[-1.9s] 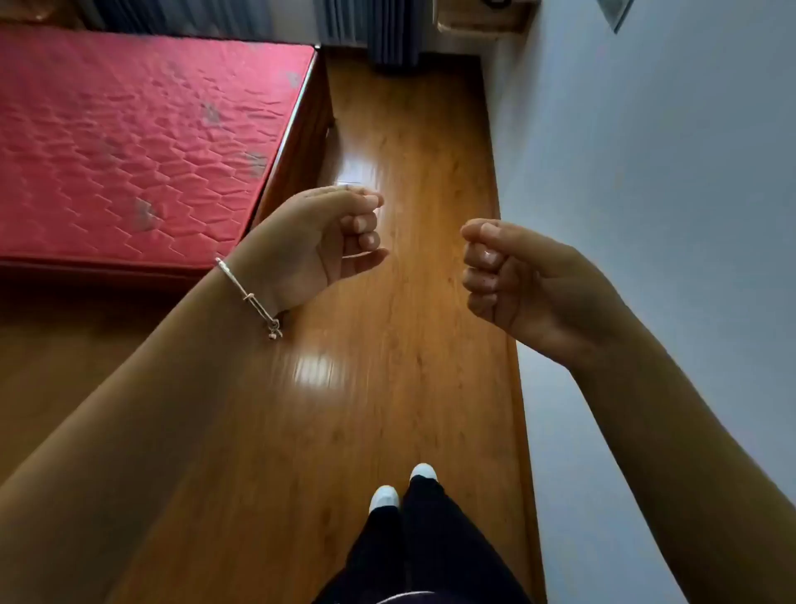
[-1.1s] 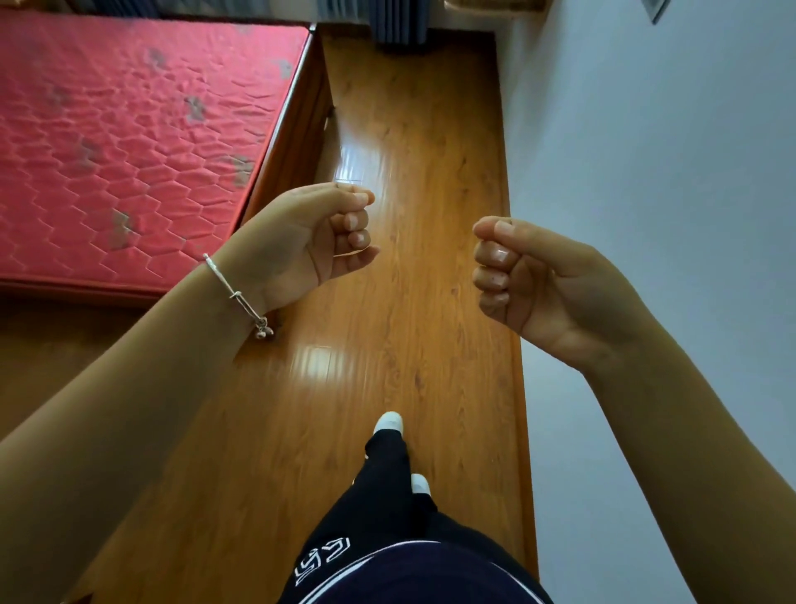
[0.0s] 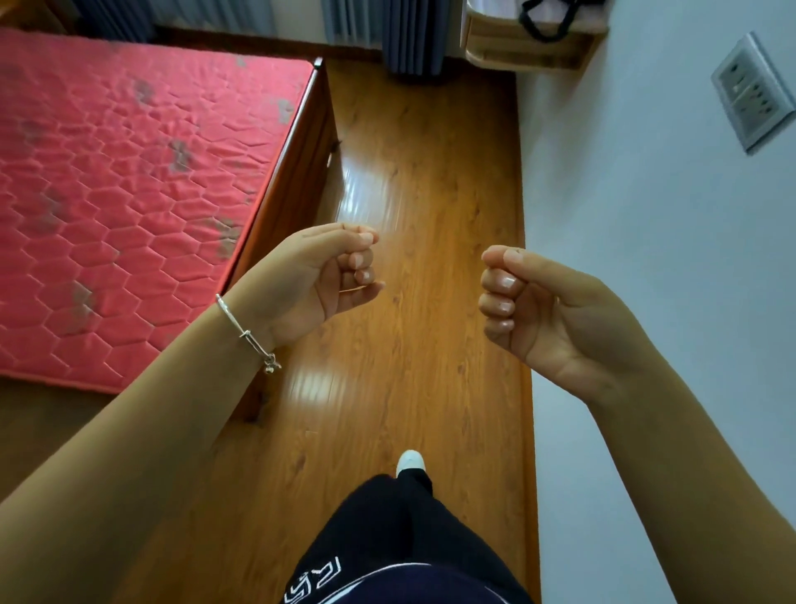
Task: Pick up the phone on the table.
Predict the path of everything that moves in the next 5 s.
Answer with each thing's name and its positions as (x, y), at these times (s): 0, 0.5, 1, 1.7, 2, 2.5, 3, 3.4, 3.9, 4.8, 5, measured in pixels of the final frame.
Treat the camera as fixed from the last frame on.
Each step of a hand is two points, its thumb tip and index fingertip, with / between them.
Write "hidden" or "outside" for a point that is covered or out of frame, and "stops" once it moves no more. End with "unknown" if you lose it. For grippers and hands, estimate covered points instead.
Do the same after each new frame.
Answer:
left hand: (374, 238)/(375, 236) (349, 130)/(349, 122) (373, 44)/(370, 36) outside outside outside outside outside outside outside outside
right hand: (500, 255)/(488, 258) (444, 114)/(432, 112) (442, 27)/(428, 20) outside outside outside outside outside outside outside outside

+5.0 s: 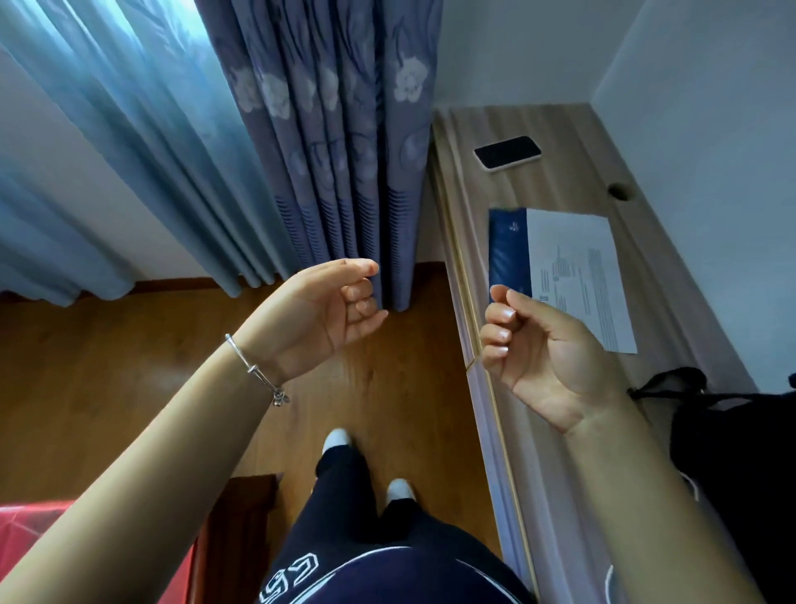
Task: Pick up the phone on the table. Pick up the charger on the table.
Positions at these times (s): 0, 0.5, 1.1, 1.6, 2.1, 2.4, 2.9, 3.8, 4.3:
smartphone in white case: (507, 153) (507, 153) (507, 153) (507, 153) (507, 153) (507, 153) (507, 153) (511, 157) (565, 146)
left hand: (373, 268)/(377, 270) (338, 124)/(341, 125) (460, 87)/(461, 86) (518, 81)/(521, 79) (511, 110)/(516, 109) (498, 128)/(504, 128) (500, 137)/(505, 142) (503, 145)/(508, 146) (553, 129)/(564, 133)
right hand: (504, 293)/(490, 292) (441, 159)/(427, 150) (518, 119)/(512, 110) (574, 99)/(568, 98) (563, 109)/(559, 105) (561, 135)/(559, 125) (544, 155)/(540, 147) (539, 164)/(519, 169) (598, 163)/(582, 159)

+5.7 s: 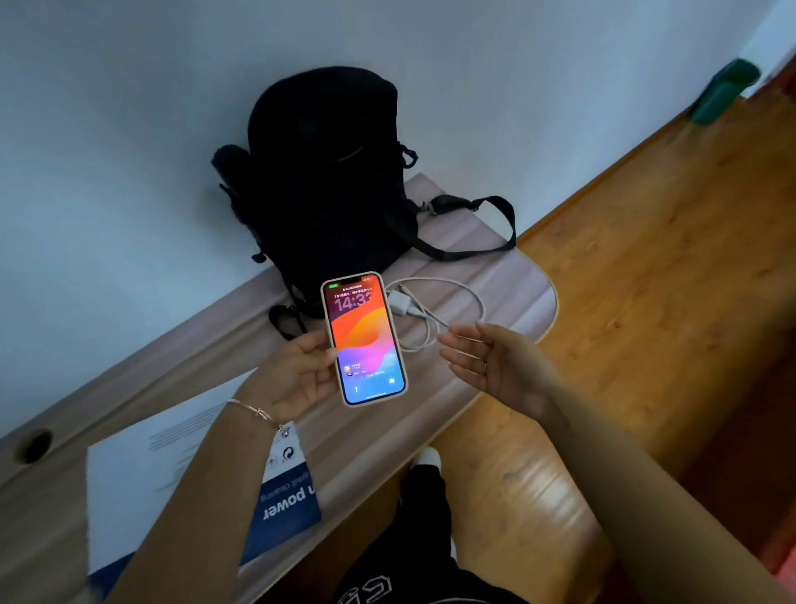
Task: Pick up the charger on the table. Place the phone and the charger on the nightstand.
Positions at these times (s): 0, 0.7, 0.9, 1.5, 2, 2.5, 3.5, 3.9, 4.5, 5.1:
smartphone in white case: (364, 339) (358, 326) (346, 335) (324, 353) (328, 351) (336, 347) (366, 328) (450, 295) (685, 297) outside
white charger with coiled cable: (425, 313) (425, 313) (425, 313) (413, 315) (421, 305) (424, 307) (446, 314) (546, 311) (795, 360) outside
left hand: (341, 354)/(355, 333) (341, 341)/(353, 321) (330, 349)/(340, 329) (306, 371)/(313, 350) (310, 367)/(319, 349) (316, 362)/(326, 342) (346, 342)/(357, 323) (427, 303)/(441, 289) (670, 287)/(678, 280) outside
right hand: (472, 326)/(449, 331) (422, 304)/(458, 271) (401, 325)/(444, 276) (372, 345)/(421, 277) (418, 326)/(437, 277) (439, 300)/(436, 295) (438, 317)/(436, 321) (531, 294)/(516, 287) outside/(776, 309) outside

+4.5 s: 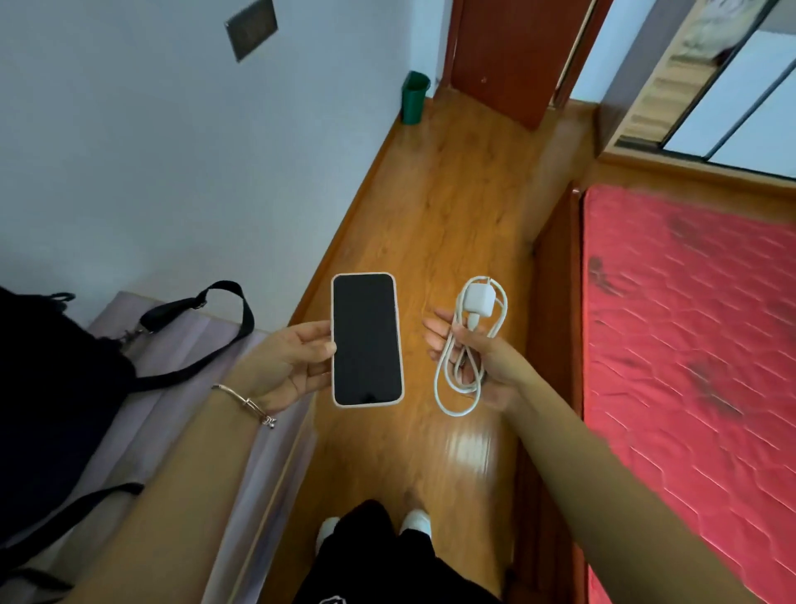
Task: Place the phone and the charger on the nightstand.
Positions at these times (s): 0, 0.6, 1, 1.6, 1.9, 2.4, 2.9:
smartphone in white case: (367, 339) (449, 258) (468, 181) (503, 128) (507, 109) (484, 79) (483, 46)
white charger with coiled cable: (470, 339) (538, 283) (548, 213) (575, 159) (579, 136) (543, 98) (537, 59)
left hand: (337, 347)/(355, 326) (429, 257)/(438, 249) (450, 180)/(460, 176) (488, 125)/(496, 124) (496, 105)/(501, 106) (473, 73)/(478, 76) (474, 41)/(477, 46)
right hand: (448, 327)/(433, 313) (519, 270)/(507, 260) (533, 197)/(519, 197) (562, 150)/(553, 140) (568, 124)/(557, 121) (533, 89)/(525, 86) (531, 50)/(523, 49)

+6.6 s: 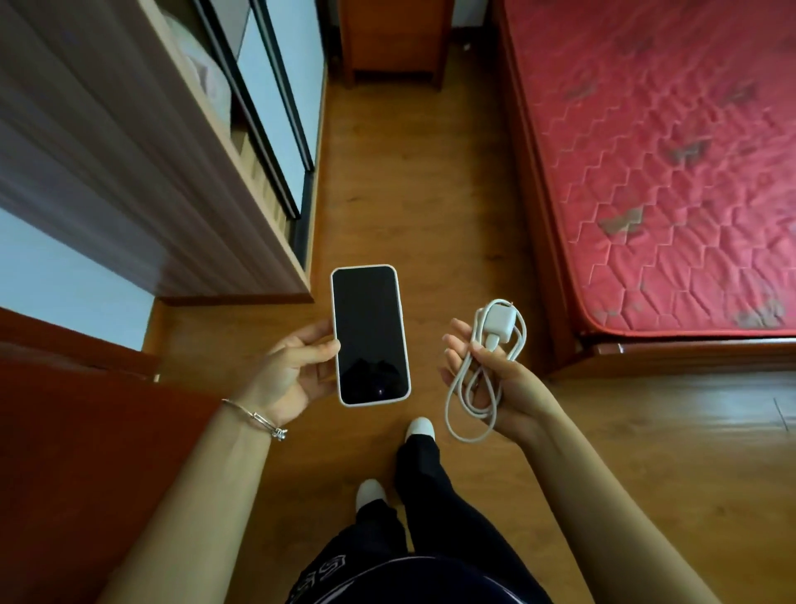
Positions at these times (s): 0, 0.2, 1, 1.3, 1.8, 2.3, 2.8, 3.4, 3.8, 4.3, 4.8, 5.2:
smartphone in white case: (371, 335) (390, 302) (355, 160) (362, 116) (397, 47) (395, 3) outside outside outside outside outside outside
white charger with coiled cable: (485, 361) (507, 316) (460, 163) (457, 124) (483, 68) (479, 22) outside outside outside outside outside outside
left hand: (337, 349)/(351, 326) (362, 314)/(372, 293) (330, 166)/(341, 149) (341, 117)/(350, 108) (380, 42)/(384, 42) outside outside outside outside outside outside outside
right hand: (469, 346)/(451, 324) (492, 302)/(473, 284) (445, 150)/(434, 145) (444, 110)/(434, 108) (470, 54)/(459, 60) (467, 13)/(457, 15) outside outside outside outside outside outside

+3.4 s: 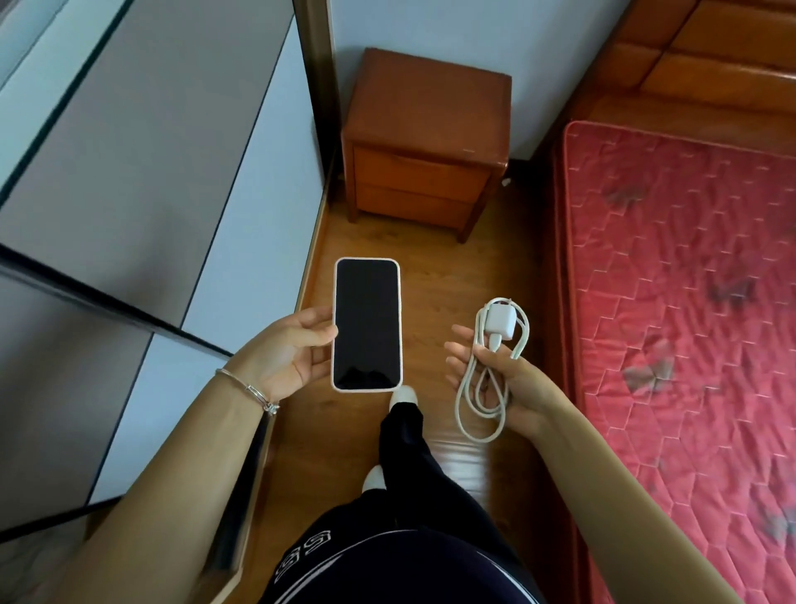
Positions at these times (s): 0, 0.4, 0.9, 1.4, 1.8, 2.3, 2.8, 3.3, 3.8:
smartphone in white case: (367, 325) (385, 189) (391, 60) (419, 11) outside outside outside (419, 71) (420, 98)
white charger with coiled cable: (491, 361) (505, 220) (493, 108) (504, 51) (519, 10) outside (480, 4) (469, 81) (463, 104)
left hand: (339, 330)/(353, 307) (360, 193)/(373, 177) (366, 57)/(382, 50) (399, 4)/(412, 2) outside outside outside (410, 71)/(413, 70) (410, 100)/(415, 96)
right hand: (472, 349)/(454, 332) (488, 210)/(471, 198) (479, 93)/(464, 90) (493, 38)/(480, 36) outside outside outside (460, 80)/(455, 77) (453, 104)/(449, 101)

